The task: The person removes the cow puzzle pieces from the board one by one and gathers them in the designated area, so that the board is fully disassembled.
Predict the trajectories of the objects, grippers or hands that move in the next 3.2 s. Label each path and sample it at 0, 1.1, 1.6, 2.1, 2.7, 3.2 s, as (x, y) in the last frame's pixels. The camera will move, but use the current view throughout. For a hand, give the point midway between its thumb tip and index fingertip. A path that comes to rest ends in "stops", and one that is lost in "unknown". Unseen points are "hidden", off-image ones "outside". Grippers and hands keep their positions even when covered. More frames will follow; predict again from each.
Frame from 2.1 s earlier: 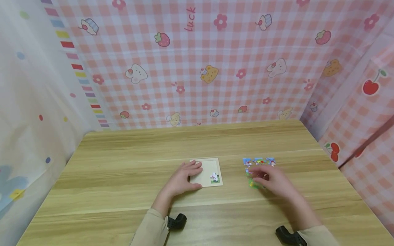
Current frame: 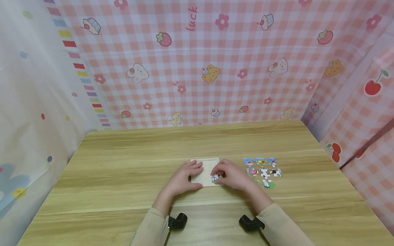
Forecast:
white and green corner puzzle piece: (215, 179) (215, 178) (226, 177) (249, 178) (280, 182) (282, 183)
right hand: (212, 177) (213, 172) (223, 172) (246, 172) (274, 174) (276, 175)

